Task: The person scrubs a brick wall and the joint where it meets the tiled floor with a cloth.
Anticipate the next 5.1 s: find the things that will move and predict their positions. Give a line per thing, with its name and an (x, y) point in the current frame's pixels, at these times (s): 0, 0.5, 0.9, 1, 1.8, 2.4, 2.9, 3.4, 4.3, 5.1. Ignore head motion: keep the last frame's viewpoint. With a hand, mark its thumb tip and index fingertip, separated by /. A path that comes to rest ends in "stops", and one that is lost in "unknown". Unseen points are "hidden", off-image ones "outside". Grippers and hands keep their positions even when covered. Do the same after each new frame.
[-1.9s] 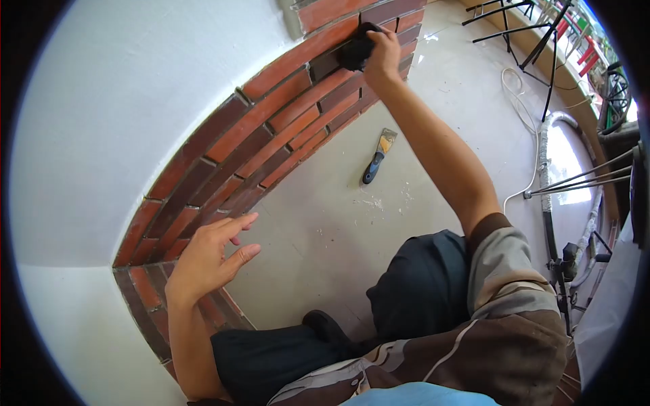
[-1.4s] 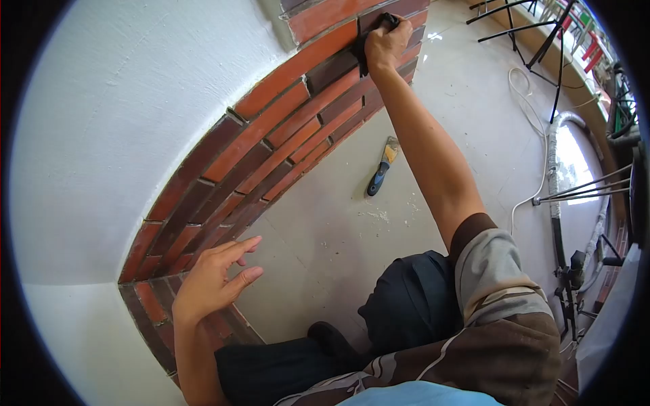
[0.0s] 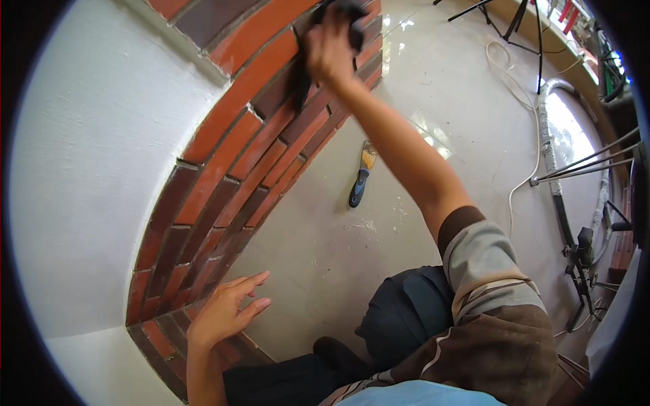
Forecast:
dark cloth with red stripe: (330, 25) (321, 125) (367, 94) (367, 99) (265, 151) (253, 171) (288, 87) (213, 86) (363, 40) (286, 161)
left hand: (270, 305)/(267, 273) (269, 297)/(268, 265) (256, 301)/(254, 271) (260, 299)/(259, 269) (267, 305)/(263, 272) (268, 304)/(266, 270) (269, 304)/(267, 271) (274, 311)/(271, 276) (258, 311)/(254, 280) (264, 327)/(259, 292)
right hand: (314, 37)/(332, 13) (312, 122)/(325, 107) (360, 83)/(364, 74) (349, 100)/(355, 86) (270, 154)/(270, 144) (273, 154)/(260, 137) (280, 100)/(296, 61) (202, 79)/(210, 20) (360, 18)/(377, 12) (268, 164)/(284, 134)

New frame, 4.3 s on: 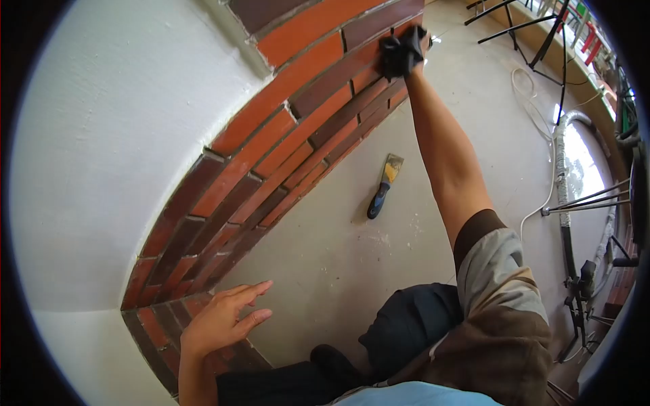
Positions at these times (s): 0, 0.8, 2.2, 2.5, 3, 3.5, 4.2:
dark cloth with red stripe: (399, 53) (311, 165) (367, 45) (319, 18) outside outside hidden
left hand: (272, 315)/(270, 283) (278, 333)/(276, 296) (267, 341)/(266, 305) (284, 335)/(282, 296) (284, 337)/(282, 299) (283, 329)/(282, 293) unknown
right hand: (399, 31)/(416, 27) (292, 166)/(313, 137) (345, 41)/(372, 27) outside outside unknown

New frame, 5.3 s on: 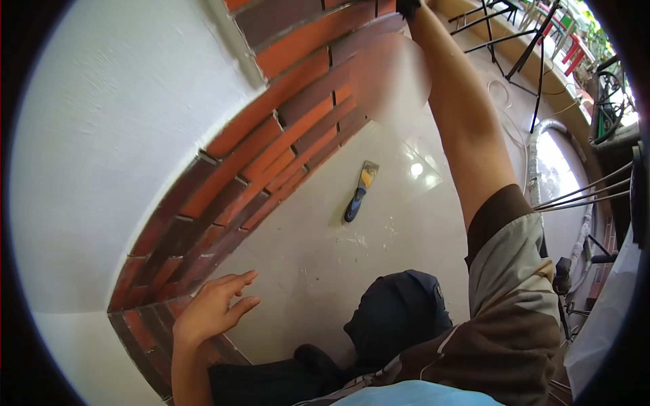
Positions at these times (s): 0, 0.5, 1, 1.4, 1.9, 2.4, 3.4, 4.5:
dark cloth with red stripe: hidden (385, 85) (304, 190) (285, 199) (307, 183) (264, 225) (341, 131) (339, 102)

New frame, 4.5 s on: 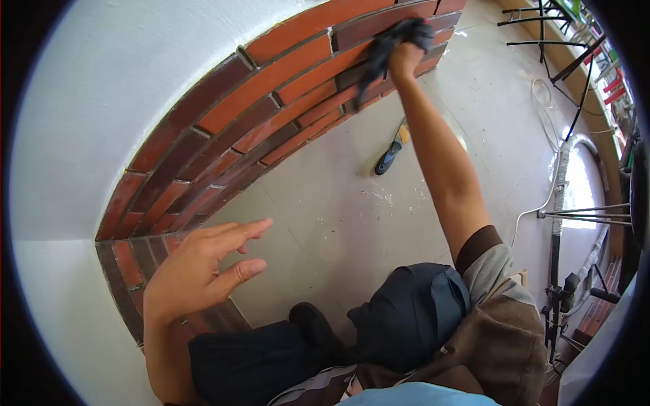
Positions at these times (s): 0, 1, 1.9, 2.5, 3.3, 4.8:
dark cloth with red stripe: (394, 45) (282, 78) (287, 68) (135, 185) (118, 230) (287, 125)
left hand: (266, 269)/(271, 221) (278, 293)/(281, 245) (251, 317)/(249, 288) (234, 303)/(225, 285) (151, 270)/(151, 251) (90, 250)/(92, 226)
right hand: (396, 33)/(397, 27) (272, 90)/(264, 81) (283, 93)/(253, 76) (162, 194)/(153, 181) (140, 232)/(126, 227) (257, 126)/(263, 122)

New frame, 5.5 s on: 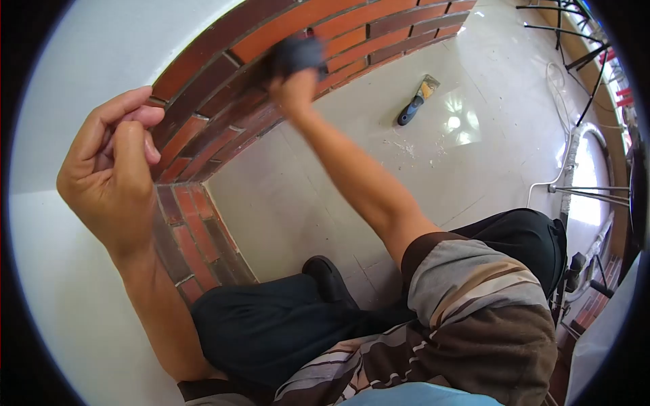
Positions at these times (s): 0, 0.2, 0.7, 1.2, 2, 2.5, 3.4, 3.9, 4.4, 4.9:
dark cloth with red stripe: (295, 58) (281, 73) (314, 97) (368, 77) (335, 78) (313, 88) (283, 68) (322, 42) (244, 102) (223, 131)
left hand: (128, 120)/(146, 90) (143, 113)/(162, 84) (127, 140)/(141, 108) (129, 139)/(142, 111) (124, 142)/(138, 116) (125, 144)/(139, 117) (83, 155)/(91, 129) (82, 160)/(89, 134) (48, 183)/(53, 156) (226, 159)/(208, 142)
right hand: (286, 68)/(286, 59) (280, 81)/(275, 65) (299, 90)/(301, 93) (360, 65)/(362, 71) (312, 79)/(325, 77) (314, 88)/(318, 85) (265, 77)/(270, 73) (306, 47)/(310, 40) (234, 118)/(234, 110) (224, 140)/(223, 135)

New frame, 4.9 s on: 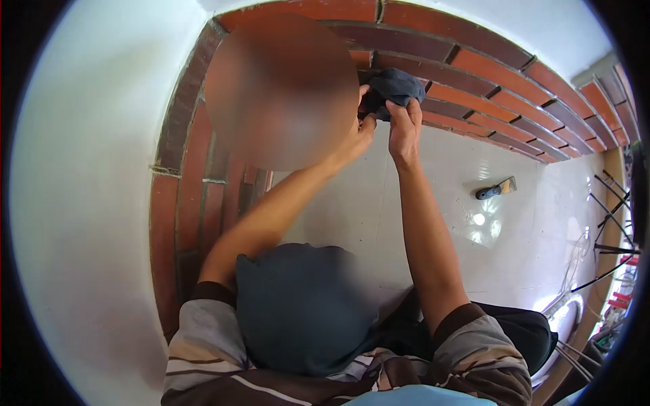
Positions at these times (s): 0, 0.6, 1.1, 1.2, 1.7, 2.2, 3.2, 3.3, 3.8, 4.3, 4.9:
dark cloth with red stripe: (392, 91) (373, 76) (357, 82) (388, 85) (330, 78) (306, 60) (374, 99) (390, 101) (365, 103) (300, 106) (366, 118)
left hand: (371, 113)/(367, 86) (350, 57)/(337, 56) (362, 73)/(352, 62) (385, 77)/(375, 64) (339, 71)/(322, 59) (329, 49)/(292, 47) (394, 96)/(364, 90) (407, 103)/(377, 91) (378, 88)/(356, 99) (307, 90)/(301, 100) (340, 94)/(340, 101)
right hand: (389, 99)/(387, 93) (388, 102)/(367, 81) (452, 230)/(437, 207) (448, 218)/(435, 193) (442, 217)/(433, 192) (441, 219)/(433, 195) (431, 225)/(423, 206) (431, 221)/(422, 202) (436, 223)/(429, 204) (450, 224)/(443, 206) (450, 222)/(444, 204)

